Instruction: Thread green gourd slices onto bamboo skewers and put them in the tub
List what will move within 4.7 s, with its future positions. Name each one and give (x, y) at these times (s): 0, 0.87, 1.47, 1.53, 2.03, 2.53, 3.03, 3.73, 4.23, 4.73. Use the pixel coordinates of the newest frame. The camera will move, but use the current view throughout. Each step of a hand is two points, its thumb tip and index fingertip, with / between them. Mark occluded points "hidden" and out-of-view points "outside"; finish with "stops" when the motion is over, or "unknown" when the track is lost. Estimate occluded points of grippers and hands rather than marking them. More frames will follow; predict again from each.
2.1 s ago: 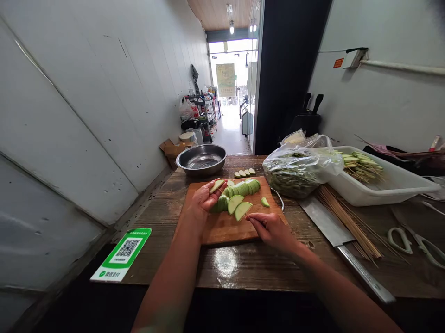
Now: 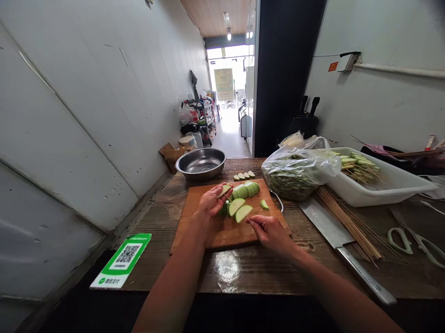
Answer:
bamboo skewer with gourd slices: (240, 210) (240, 209) (240, 208) (240, 208) (240, 204) (264, 184) (263, 184) (243, 200) (239, 205) (238, 208)
green gourd slice: (225, 191) (226, 190) (230, 192) (231, 192) (234, 191) (259, 170) (259, 171) (232, 188) (228, 193) (226, 197)
green gourd slice: hidden hidden hidden hidden hidden hidden (242, 208) (225, 183) (213, 182) (215, 184)
left hand: (223, 188)/(225, 182) (225, 187)/(228, 185) (229, 188)/(232, 185) (230, 188)/(234, 185) (234, 187)/(238, 185) unknown
right hand: (251, 222)/(245, 229) (250, 222)/(245, 227) (249, 221)/(244, 225) (249, 220)/(244, 224) (250, 218)/(244, 223) (269, 199)/(262, 202) (269, 198)/(262, 201) (254, 213)/(249, 219) (251, 219)/(247, 223) (249, 222)/(245, 224)

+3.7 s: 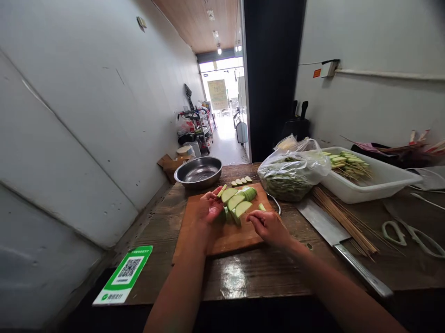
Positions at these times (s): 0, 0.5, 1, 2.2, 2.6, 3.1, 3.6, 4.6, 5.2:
bamboo skewer with gourd slices: (240, 205) (236, 211) (235, 214) (236, 215) (237, 216) (237, 215) (240, 205) (243, 200) (243, 201)
green gourd slice: (229, 194) (225, 200) (223, 203) (225, 204) (226, 205) (227, 204) (231, 194) (236, 188) (236, 187)
green gourd slice: (222, 191) (211, 190) (213, 192) (215, 195) (219, 196) (223, 197) (226, 186) (232, 180) (231, 179)
left hand: (218, 196)/(221, 186) (212, 193)/(209, 189) (210, 192)/(210, 188) (213, 193)/(214, 190) (217, 194)/(219, 190) (222, 195)/(223, 190) (226, 190)/(231, 189) (247, 201)/(246, 202) (242, 195)/(245, 197)
right hand: (251, 217)/(247, 223) (248, 223)/(245, 228) (247, 226)/(243, 229) (248, 226)/(244, 231) (248, 227)/(243, 232) (248, 227)/(243, 232) (249, 220)/(243, 221) (251, 217)/(247, 221) (250, 215)/(247, 221)

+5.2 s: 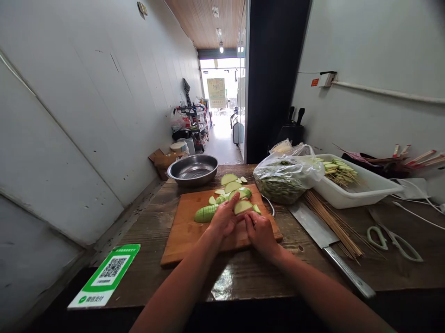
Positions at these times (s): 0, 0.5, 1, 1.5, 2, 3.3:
bamboo skewer with gourd slices: (240, 201) (238, 205) (235, 209) (236, 209) (235, 211) (232, 217)
green gourd slice: (233, 187) (230, 191) (227, 193) (228, 193) (226, 195) (221, 204)
green gourd slice: (229, 179) (226, 182) (220, 186) (221, 186) (218, 189) (212, 195)
left hand: (239, 195)/(242, 197) (238, 197)/(240, 196) (225, 190)/(228, 190) (227, 191)/(230, 190) (227, 189)/(229, 189) (200, 184)/(218, 183)
right hand: (246, 216)/(242, 221) (245, 218)/(240, 223) (243, 222)/(239, 227) (243, 222)/(239, 227) (242, 224)/(238, 229) (240, 229)/(236, 234)

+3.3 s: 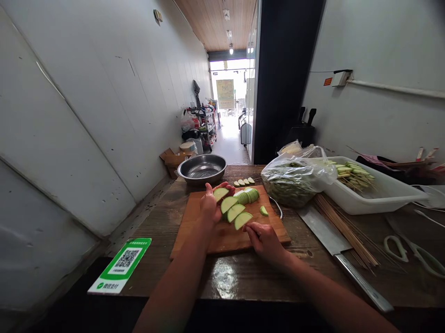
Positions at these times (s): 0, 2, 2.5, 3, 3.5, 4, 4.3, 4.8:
bamboo skewer with gourd slices: (239, 216) (351, 158) (358, 170) stops
bamboo skewer: hidden hidden hidden hidden (386, 247) (283, 210) (263, 199) (260, 207)
green gourd slice: hidden (241, 212) (241, 212) (241, 212) (246, 216) (250, 212) (246, 213) (249, 211)
right hand: (248, 229)/(244, 234) (364, 165)/(363, 167) (373, 226)/(371, 231) (372, 232)/(374, 231) (408, 267)/(396, 259) (288, 216)/(281, 214) (267, 201)/(260, 202) (266, 209)/(260, 209)

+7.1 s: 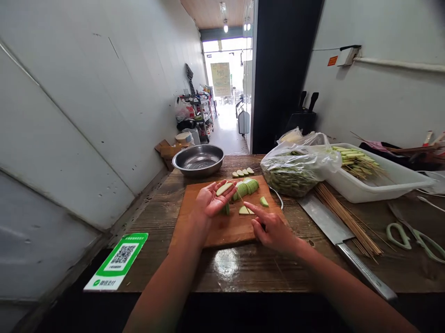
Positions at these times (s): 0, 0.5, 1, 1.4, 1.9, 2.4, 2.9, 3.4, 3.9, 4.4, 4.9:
green gourd slice: (224, 189) (221, 187) (222, 187) (222, 188) (223, 187) (225, 188) (227, 189) (233, 188) (239, 191) stops
left hand: (218, 184)/(225, 179) (218, 184)/(222, 178) (221, 186)/(224, 177) (220, 185)/(224, 177) (222, 186)/(225, 177) (224, 186)/(227, 176) (227, 188)/(232, 177) (228, 181)/(237, 179) (237, 187)/(241, 185) stops

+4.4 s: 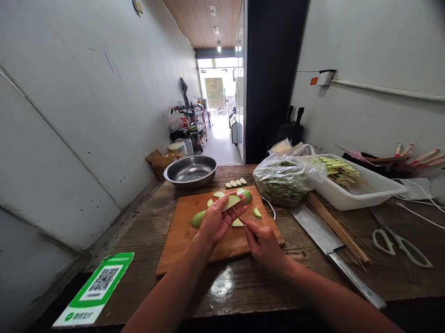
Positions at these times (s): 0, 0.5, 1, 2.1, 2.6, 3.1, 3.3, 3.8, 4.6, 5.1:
bamboo skewer: (238, 216) (238, 217) (239, 218) (246, 217) (247, 217) (264, 193) (257, 196) (237, 216) stops
green gourd slice: (232, 202) (233, 204) (235, 206) (245, 211) (246, 212) (266, 194) (260, 198) (243, 222) stops
green gourd slice: (238, 223) (238, 223) (238, 223) hidden hidden hidden (246, 215) (218, 196) (219, 198) (222, 200)
left hand: (228, 196)/(234, 193) (230, 199)/(236, 196) (233, 200)/(239, 198) (242, 204)/(248, 202) (241, 202)/(247, 200) unknown
right hand: (247, 230)/(236, 217) (246, 231)/(235, 221) (247, 231)/(236, 221) (246, 220)/(246, 233) (247, 219)/(244, 230) (267, 201)/(263, 209) (263, 205)/(258, 213) (248, 229)/(244, 237) stops

